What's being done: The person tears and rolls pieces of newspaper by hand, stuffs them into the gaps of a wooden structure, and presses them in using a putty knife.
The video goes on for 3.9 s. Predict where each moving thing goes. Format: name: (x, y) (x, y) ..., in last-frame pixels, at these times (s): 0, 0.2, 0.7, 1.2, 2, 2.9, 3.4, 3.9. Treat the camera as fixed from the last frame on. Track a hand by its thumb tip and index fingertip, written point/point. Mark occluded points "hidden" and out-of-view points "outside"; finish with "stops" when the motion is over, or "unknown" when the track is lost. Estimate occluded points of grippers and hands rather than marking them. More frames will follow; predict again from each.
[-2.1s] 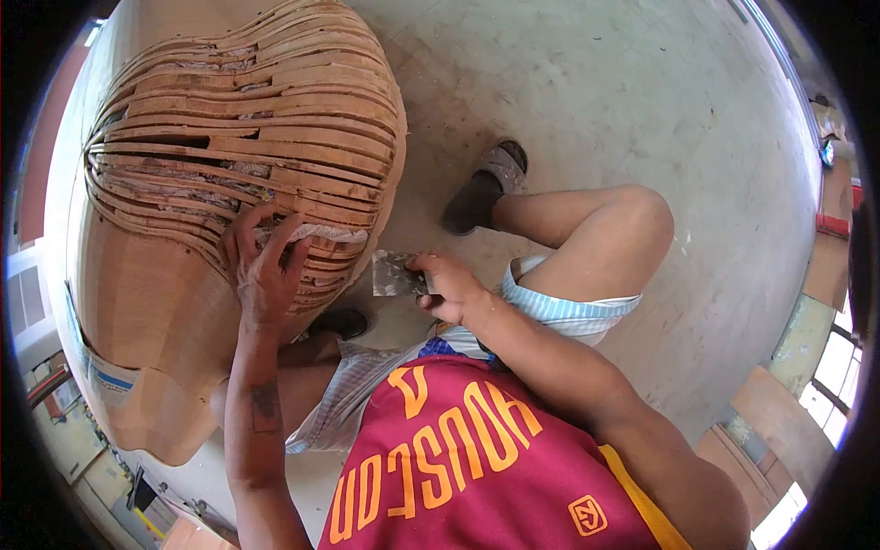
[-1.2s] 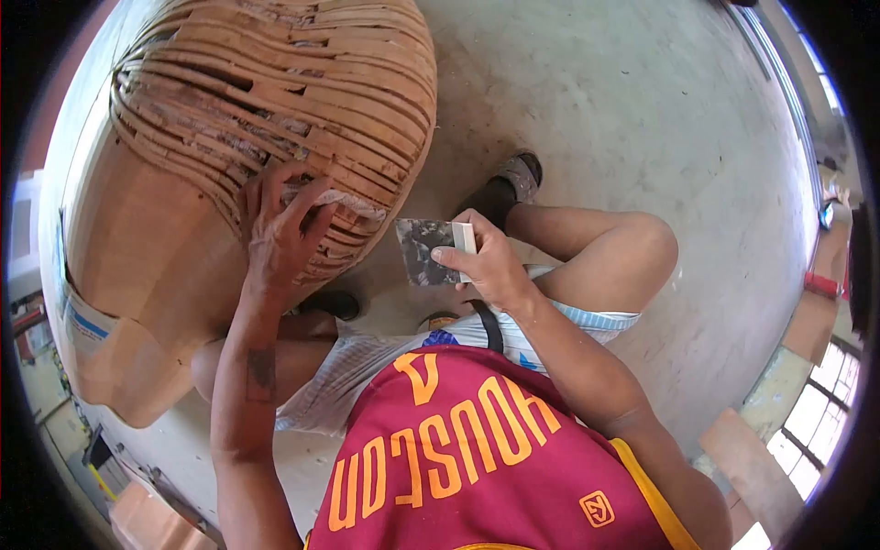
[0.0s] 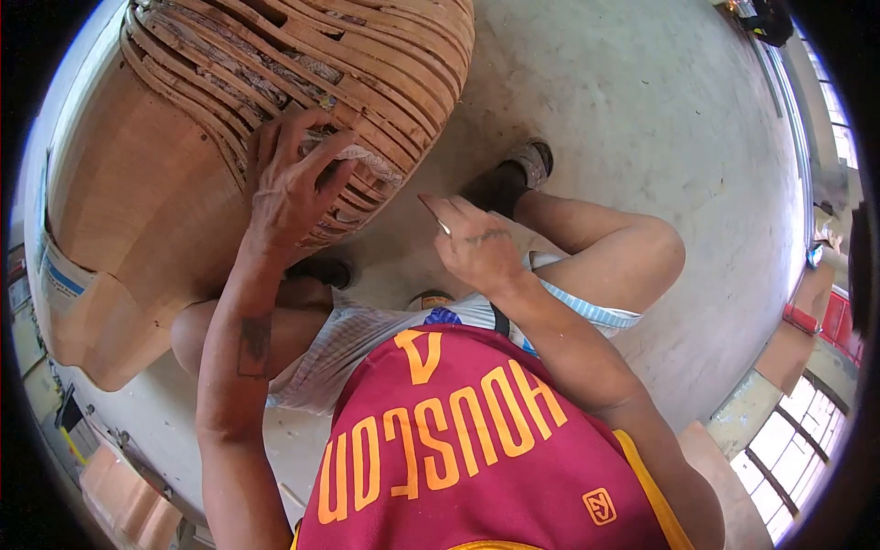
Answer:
metal putty knife: (437, 220) (431, 206) (435, 213) (423, 211) (430, 206) (422, 206) (434, 214) (408, 207)
right hand: (443, 232)/(426, 195) (437, 221)/(418, 187) (440, 224)/(421, 192) (431, 225)/(412, 193) (438, 219)/(418, 184) (431, 222)/(413, 185) (438, 228)/(424, 189) (415, 218)/(402, 184)

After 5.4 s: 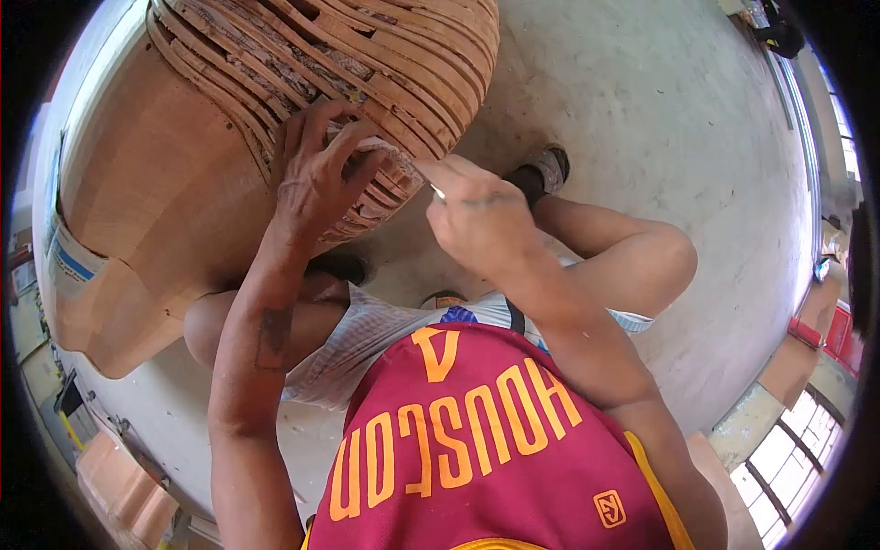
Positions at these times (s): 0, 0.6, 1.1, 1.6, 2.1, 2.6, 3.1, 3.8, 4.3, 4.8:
metal putty knife: (429, 184) (429, 185) (436, 174) (431, 174) (475, 188) (429, 185) (402, 143) (402, 148) (383, 134) (400, 127)
rolled newspaper strip: (384, 148) (380, 146) (379, 145) (379, 146) (374, 144) (374, 139) (372, 135) (369, 138) stops
left hand: (374, 155)/(370, 130) (362, 155)/(366, 127) (363, 155)/(367, 127) (361, 155)/(366, 127) (338, 156)/(349, 126) (336, 129)/(352, 110) (342, 128)/(352, 105) (332, 137)/(349, 116) (338, 128)/(338, 112) (337, 124)/(337, 110)
right hand: (436, 199)/(422, 170) (441, 195)/(424, 166) (439, 184)/(420, 161) (436, 181)/(423, 157) (480, 197)/(463, 168) (434, 192)/(415, 156) (407, 161)/(399, 131) (410, 162)/(408, 134) (398, 143)/(395, 128) (404, 140)/(400, 120)

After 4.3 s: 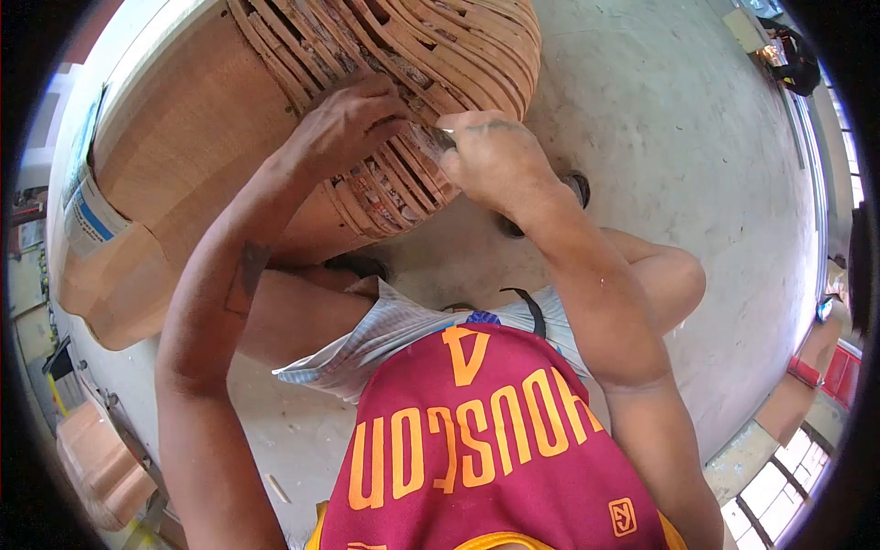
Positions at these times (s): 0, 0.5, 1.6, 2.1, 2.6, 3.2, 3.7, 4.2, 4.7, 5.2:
metal putty knife: (439, 139) (457, 135) (438, 149) (440, 149) (438, 149) (437, 141) (429, 128) (429, 132) (431, 130) (437, 130)
rolled newspaper strip: (419, 139) (420, 139) (417, 128) (415, 133) (411, 127) (409, 126) (407, 119) (408, 122) (406, 126) (412, 114)
left hand: (397, 128)/(398, 112) (397, 123)/(399, 110) (411, 112)/(403, 96) (409, 110)/(403, 96) (402, 117)/(402, 97) (400, 109)/(395, 95) (397, 101)/(390, 88) (395, 97)/(385, 91) (400, 116)/(402, 95) (394, 100)/(390, 90)
right hand: (453, 149)/(449, 135) (462, 146)/(456, 128) (448, 161)/(446, 142) (444, 164)/(443, 147) (446, 158)/(450, 150) (446, 148)/(446, 135) (436, 142)/(439, 133) (435, 144)/(442, 135) (436, 141)/(439, 130) (442, 137)/(449, 127)

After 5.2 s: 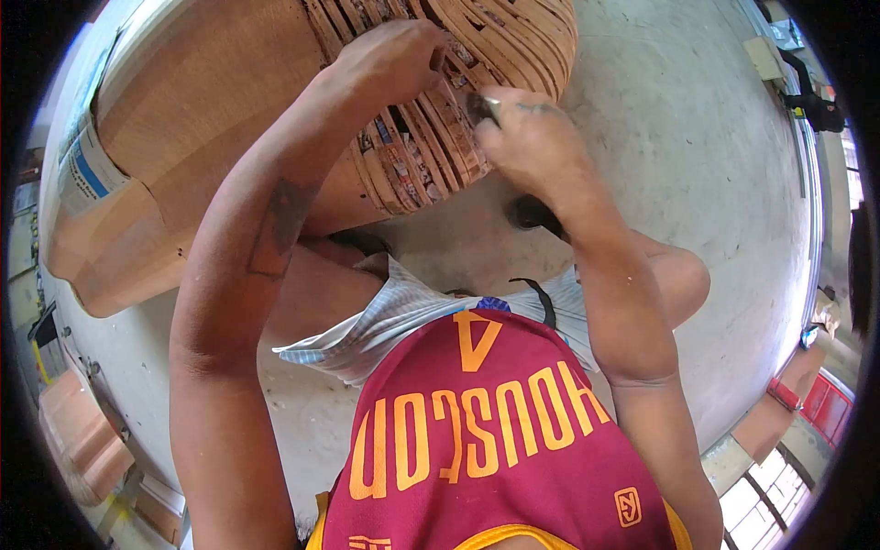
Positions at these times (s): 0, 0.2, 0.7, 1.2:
metal putty knife: (481, 109) (495, 93) (465, 100) (462, 92)
left hand: (438, 73)/(433, 63) (431, 72)/(426, 64) (430, 73)/(427, 63) (306, 75)/(300, 73)
right hand: (488, 117)/(492, 107) (498, 103)/(497, 96) (478, 109)/(483, 103) (475, 98)/(477, 94)

